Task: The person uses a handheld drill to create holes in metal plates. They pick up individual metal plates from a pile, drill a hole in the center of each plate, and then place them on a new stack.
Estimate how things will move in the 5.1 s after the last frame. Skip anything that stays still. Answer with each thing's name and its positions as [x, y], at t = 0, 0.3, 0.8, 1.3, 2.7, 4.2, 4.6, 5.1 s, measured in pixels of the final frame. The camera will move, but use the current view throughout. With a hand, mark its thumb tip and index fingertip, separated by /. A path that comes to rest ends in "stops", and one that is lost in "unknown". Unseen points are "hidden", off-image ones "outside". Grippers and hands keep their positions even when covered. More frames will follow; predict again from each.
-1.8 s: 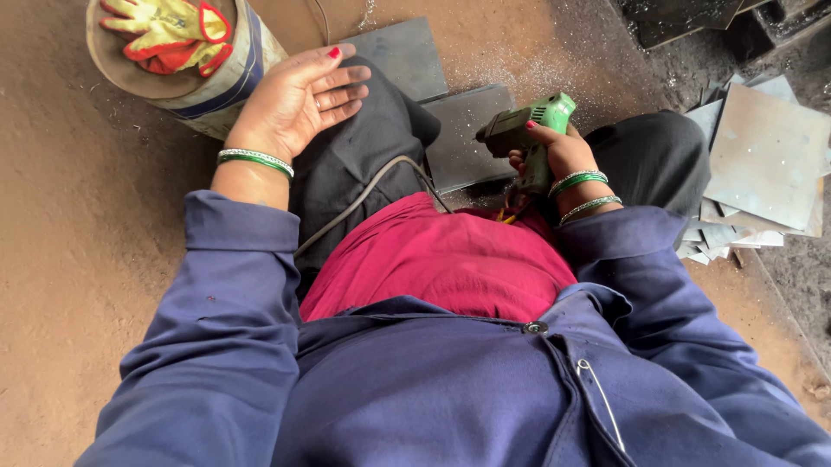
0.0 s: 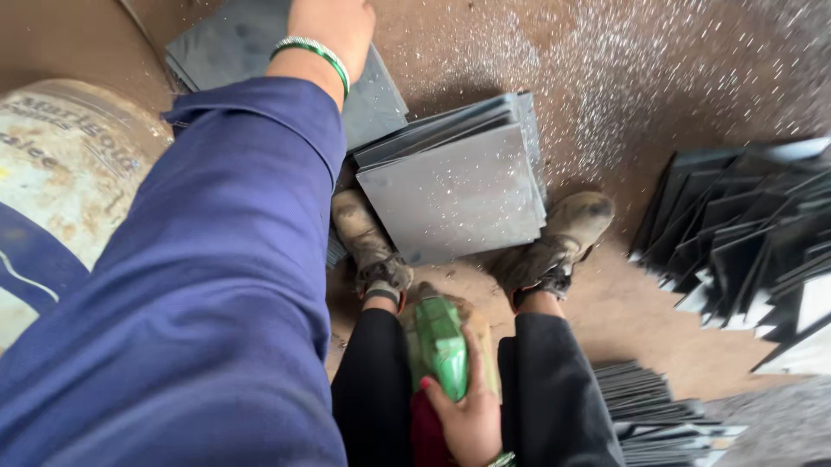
green electric drill: [439, 342] [445, 338] [433, 332] [434, 352] [479, 334] [509, 301] [512, 294] [525, 279]
smudged gray metal plate: [286, 78] [302, 74] [288, 127] [342, 232] [476, 195] [435, 181] stops
left hand: [356, 13]/[358, 10] [346, 11]/[353, 5] [272, 88]/[264, 97] [368, 289]/[357, 294] [549, 201]/[574, 188] [532, 281]/[517, 267] [536, 278]/[521, 266] [590, 296]/[572, 273]
right hand: [425, 381]/[470, 324] [424, 372]/[474, 321] [412, 367]/[459, 318] [416, 390]/[456, 336] [457, 385]/[512, 334] [479, 351]/[529, 307] [485, 348]/[538, 303] [511, 337]/[491, 320]

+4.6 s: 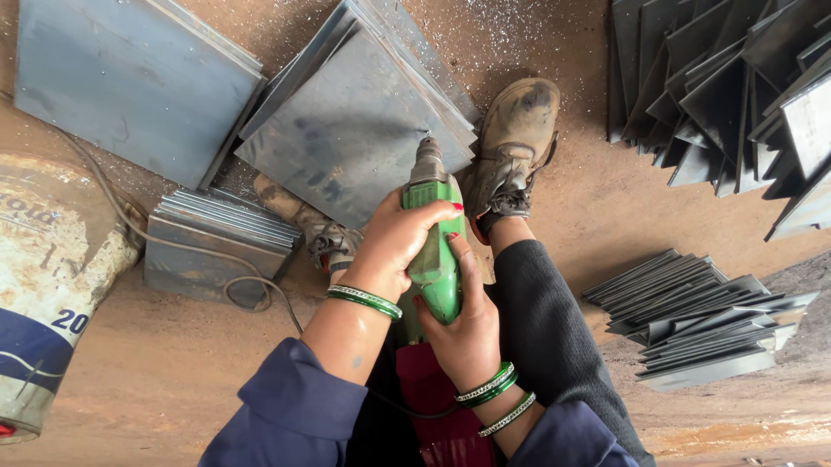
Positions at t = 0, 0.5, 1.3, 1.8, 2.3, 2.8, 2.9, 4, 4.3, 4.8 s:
green electric drill: [432, 233] [449, 210] [449, 200] [447, 202] [445, 206] [383, 204] [386, 203] [393, 178] [398, 166] [400, 153]
left hand: [452, 207]/[446, 197] [500, 211]/[474, 191] [489, 213]/[475, 196] [487, 215]/[474, 196] [470, 212]/[427, 165] [390, 219]/[376, 178] [389, 215]/[378, 176] [415, 189]/[386, 158] [431, 161]/[403, 152] [428, 147]/[408, 140]
right hand: [417, 301]/[457, 236] [471, 273]/[449, 261] [464, 275]/[444, 262] [459, 272]/[441, 259] [468, 265]/[438, 239] [362, 290]/[402, 212] [364, 286]/[405, 210] [365, 274]/[422, 207] [428, 227]/[414, 205] [383, 245]/[428, 189]

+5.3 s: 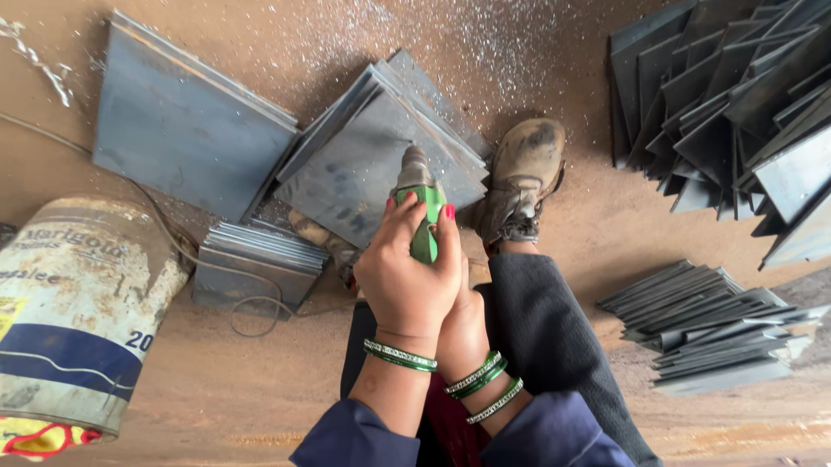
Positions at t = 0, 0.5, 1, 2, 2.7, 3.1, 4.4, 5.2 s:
green electric drill: [419, 215] [408, 233] [367, 284] [359, 277] [358, 277] [355, 280] [352, 280] [352, 261]
left hand: [443, 216]/[422, 209] [432, 221]/[415, 214] [350, 293]/[344, 274] [355, 297]/[334, 257] [357, 295]/[334, 254] [355, 298]/[332, 256] [353, 297]/[330, 255] [350, 267]/[340, 254]
right hand: [405, 294]/[434, 254] [409, 286]/[432, 241] [363, 350]/[388, 279] [370, 345]/[390, 318] [368, 347]/[389, 319] [365, 348]/[385, 319] [361, 350]/[381, 319] [366, 329]/[385, 318]

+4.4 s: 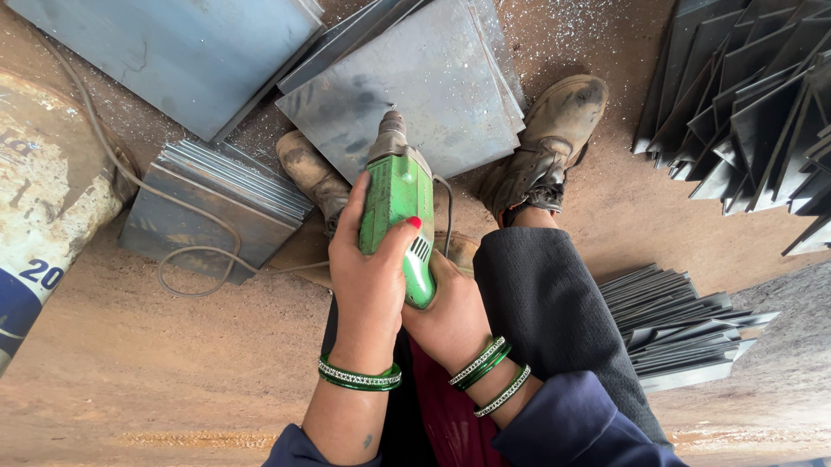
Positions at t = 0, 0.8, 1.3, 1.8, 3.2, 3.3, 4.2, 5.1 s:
green electric drill: [397, 208] [403, 183] [409, 184] [411, 182] [435, 227] [434, 227] [433, 223] [437, 220]
left hand: [411, 221]/[376, 172] [420, 180]/[404, 165] [417, 179]/[409, 160] [416, 179]/[411, 156] [439, 237]/[431, 212] [440, 235]/[432, 211] [442, 226]/[433, 204] [438, 224]/[433, 202]
right hand: [392, 295]/[414, 263] [395, 272]/[415, 265] [391, 275]/[410, 259] [392, 275]/[406, 260] [407, 309]/[423, 285] [409, 308]/[425, 284] [410, 302]/[423, 285] [422, 307]/[442, 294]

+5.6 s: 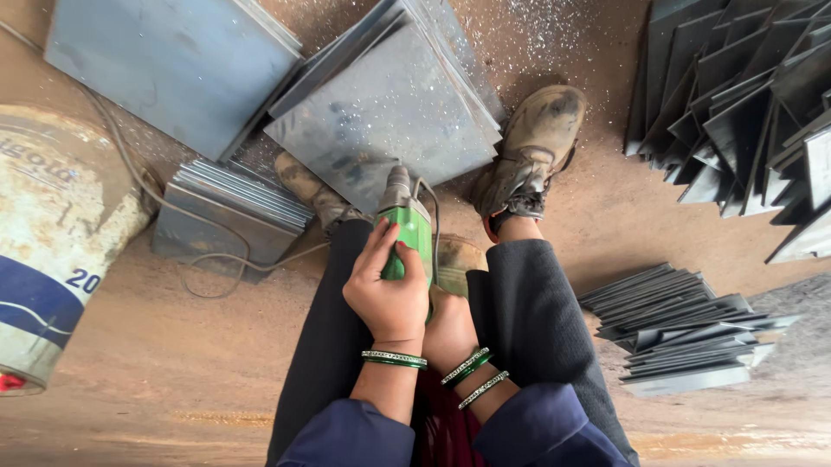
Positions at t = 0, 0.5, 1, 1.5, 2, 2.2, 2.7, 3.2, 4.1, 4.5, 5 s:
green electric drill: [404, 239] [398, 239] [417, 287] [416, 298] [417, 301] [417, 300] [408, 298] [402, 292] [406, 295] [409, 305] [403, 306]
bluish metal plate: [171, 58] [171, 58] [171, 58] [171, 58] [179, 61] [180, 66] [170, 69] [203, 155] [391, 142] [378, 136] [363, 139]
left hand: [397, 249]/[393, 231] [394, 246]/[389, 227] [402, 261]/[390, 244] [168, 46]/[144, 27] [126, 6]/outside outside [166, 45]/[108, 26] [144, 221]/[135, 209] [353, 142]/[355, 122] [495, 184]/[508, 128] [476, 171]/[485, 128]
right hand: [393, 321]/[413, 306] [396, 316]/[402, 302] [403, 346]/[415, 327] [411, 353]/[419, 341] [413, 355]/[426, 342] [409, 351]/[427, 337] [400, 349]/[412, 337] [394, 343]/[410, 335] [397, 346]/[408, 336] stops

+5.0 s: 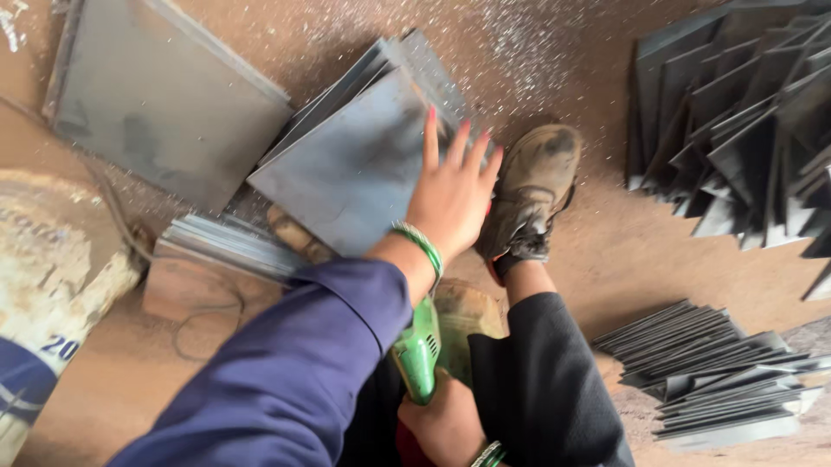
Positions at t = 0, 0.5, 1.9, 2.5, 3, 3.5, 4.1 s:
green electric drill: [417, 342] [440, 311] [458, 274] [478, 251] [480, 237] [485, 228] [488, 235]
bluish metal plate: [365, 166] [375, 152] stops
left hand: [488, 192]/[494, 145] [391, 99]/[355, 57] [479, 262]/[469, 233] [539, 261]/[505, 222] [512, 254]/[507, 237] [529, 253]/[519, 233] [525, 257]/[518, 236]
right hand: [408, 393]/[421, 376] [437, 410]/[437, 370] [448, 363]/[461, 332] [441, 341]/[456, 329] [443, 341]/[460, 320] [449, 340]/[457, 328] [454, 343]/[466, 319]

